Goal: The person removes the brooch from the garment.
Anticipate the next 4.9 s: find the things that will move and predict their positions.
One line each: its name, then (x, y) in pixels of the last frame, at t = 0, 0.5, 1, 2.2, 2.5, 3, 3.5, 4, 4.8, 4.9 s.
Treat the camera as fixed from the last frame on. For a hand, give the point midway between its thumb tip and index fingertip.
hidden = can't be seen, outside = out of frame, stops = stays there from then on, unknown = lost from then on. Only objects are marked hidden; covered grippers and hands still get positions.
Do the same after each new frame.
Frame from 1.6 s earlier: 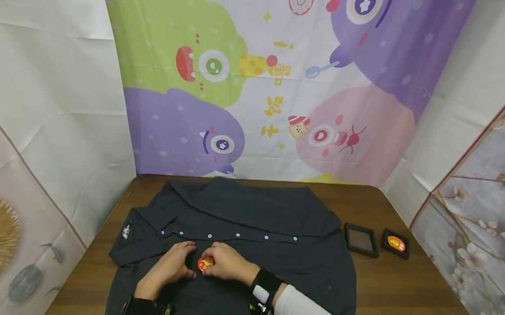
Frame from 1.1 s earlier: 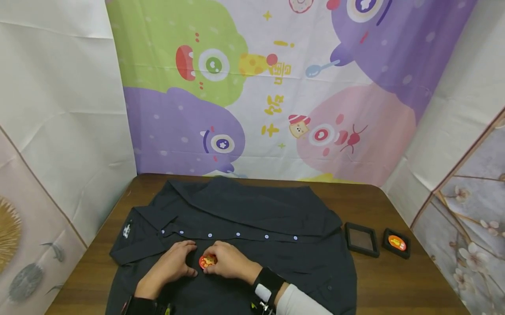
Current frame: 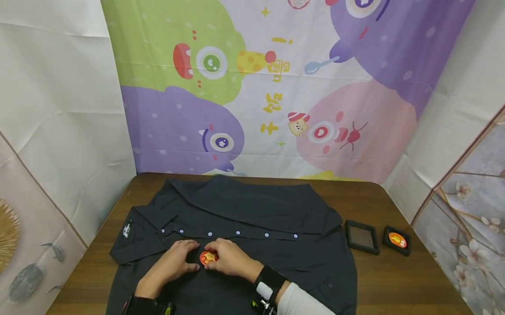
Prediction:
round red and yellow brooch: (208, 257) (209, 257) (211, 255) (211, 247) stops
left hand: (200, 252) (202, 250) (204, 248) (206, 243) (206, 242) stops
right hand: (205, 254) (205, 256) (206, 253) (208, 247) (209, 245) (210, 243) stops

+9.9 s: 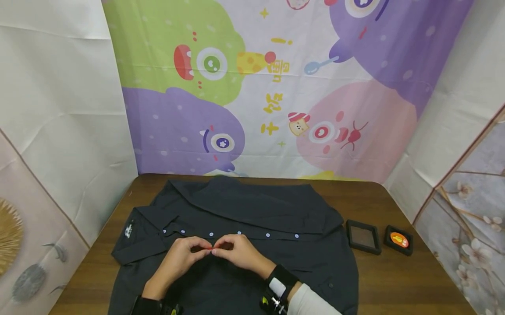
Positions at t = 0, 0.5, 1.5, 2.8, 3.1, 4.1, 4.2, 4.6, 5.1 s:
round red and yellow brooch: (211, 250) (212, 250) (216, 248) (222, 245) (224, 243) (231, 239) (233, 238) (237, 237) (242, 235)
right hand: (212, 246) (211, 248) (211, 247) (218, 245) (220, 243) (226, 239) (227, 238) (231, 236) (236, 234)

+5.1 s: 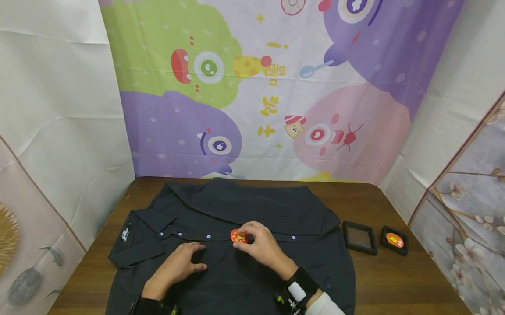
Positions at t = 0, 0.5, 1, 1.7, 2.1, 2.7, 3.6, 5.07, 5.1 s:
round red and yellow brooch: (239, 236) (242, 235) (250, 231) (259, 230) (260, 229) (267, 228) (276, 226) (298, 224) (299, 224)
right hand: (233, 236) (235, 234) (244, 231) (252, 229) (253, 228) (260, 227) (269, 224) (290, 222) (291, 222)

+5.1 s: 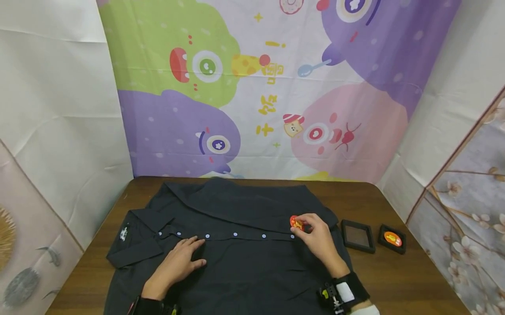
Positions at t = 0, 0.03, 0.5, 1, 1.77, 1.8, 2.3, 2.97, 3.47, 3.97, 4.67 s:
round red and yellow brooch: (297, 223) (297, 223) (307, 220) (316, 222) (327, 220) (328, 220) (335, 219) (344, 220) (349, 222) (354, 225) (356, 230)
right hand: (289, 221) (289, 221) (299, 218) (307, 219) (318, 217) (319, 217) (325, 215) (334, 217) (339, 218) (343, 222) (346, 227)

